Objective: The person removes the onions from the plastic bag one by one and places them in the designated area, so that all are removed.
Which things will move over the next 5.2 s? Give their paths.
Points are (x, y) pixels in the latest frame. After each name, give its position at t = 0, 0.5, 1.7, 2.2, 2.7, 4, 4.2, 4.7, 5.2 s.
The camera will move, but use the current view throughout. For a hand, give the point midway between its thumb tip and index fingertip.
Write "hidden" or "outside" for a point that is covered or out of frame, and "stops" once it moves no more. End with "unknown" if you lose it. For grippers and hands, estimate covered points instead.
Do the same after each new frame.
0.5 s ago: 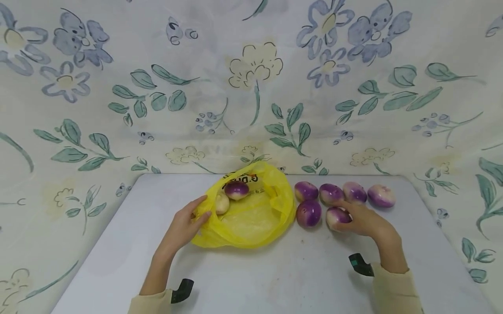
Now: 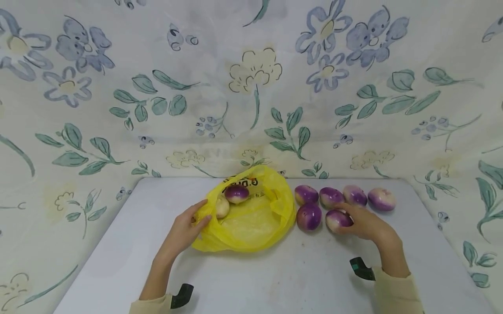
right hand: (320, 217) (324, 219) (323, 216) (323, 216) (315, 209) (290, 219) (287, 220) stops

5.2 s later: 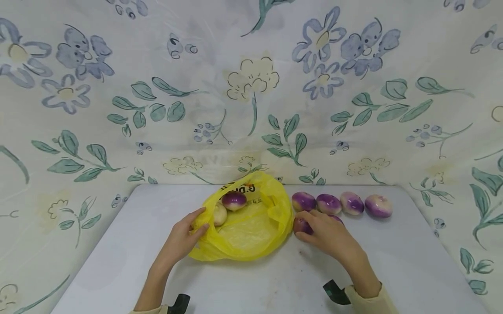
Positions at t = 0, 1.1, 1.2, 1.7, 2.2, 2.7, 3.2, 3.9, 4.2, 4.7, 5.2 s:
right hand: (282, 225) (241, 215) (239, 214) (229, 203) (224, 198) (224, 196) (223, 196) (223, 199) (224, 200) (224, 202) (229, 204)

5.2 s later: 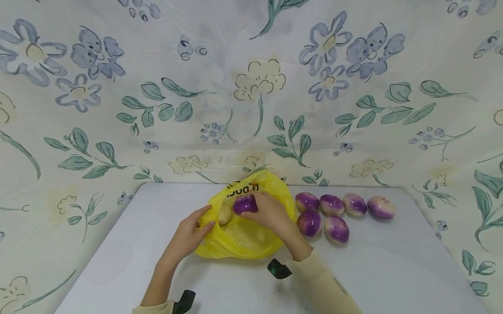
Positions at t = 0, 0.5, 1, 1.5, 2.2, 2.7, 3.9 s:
dark purple onion: (245, 206) (253, 209) (267, 211) (281, 213) (311, 208) (338, 208) (362, 220)
right hand: (234, 203) (240, 206) (254, 208) (269, 210) (299, 207) (326, 206) (348, 218)

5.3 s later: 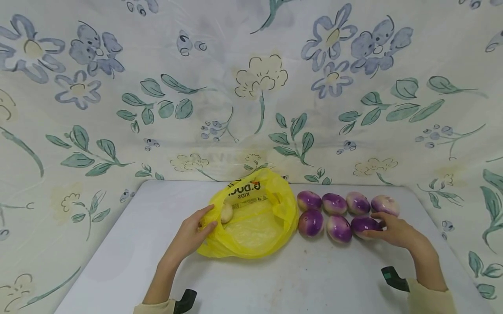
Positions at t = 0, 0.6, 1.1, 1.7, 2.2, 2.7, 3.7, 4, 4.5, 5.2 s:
right hand: (352, 223) (356, 221) (360, 216) (353, 212) (341, 213) (331, 217) (317, 220) (314, 222) (310, 222) (284, 213)

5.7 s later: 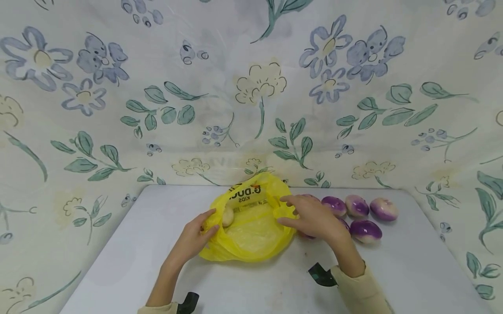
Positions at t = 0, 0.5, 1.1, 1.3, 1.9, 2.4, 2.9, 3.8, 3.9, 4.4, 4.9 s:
right hand: (266, 210) (250, 210) (237, 213) (235, 214) (227, 211) (217, 211) stops

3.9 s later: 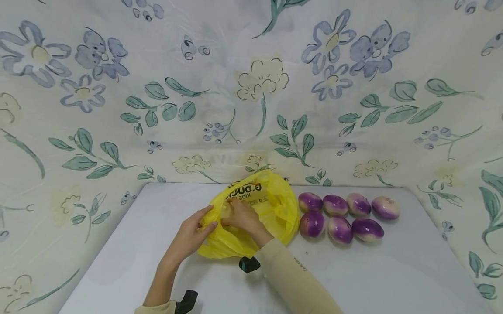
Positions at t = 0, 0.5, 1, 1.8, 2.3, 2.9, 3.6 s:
pale white onion: (226, 212) (227, 212) (229, 214) (233, 224) (241, 223) (251, 218) (268, 217)
right hand: (213, 210) (213, 209) (214, 211) (223, 223) (227, 221) (237, 215) (255, 213)

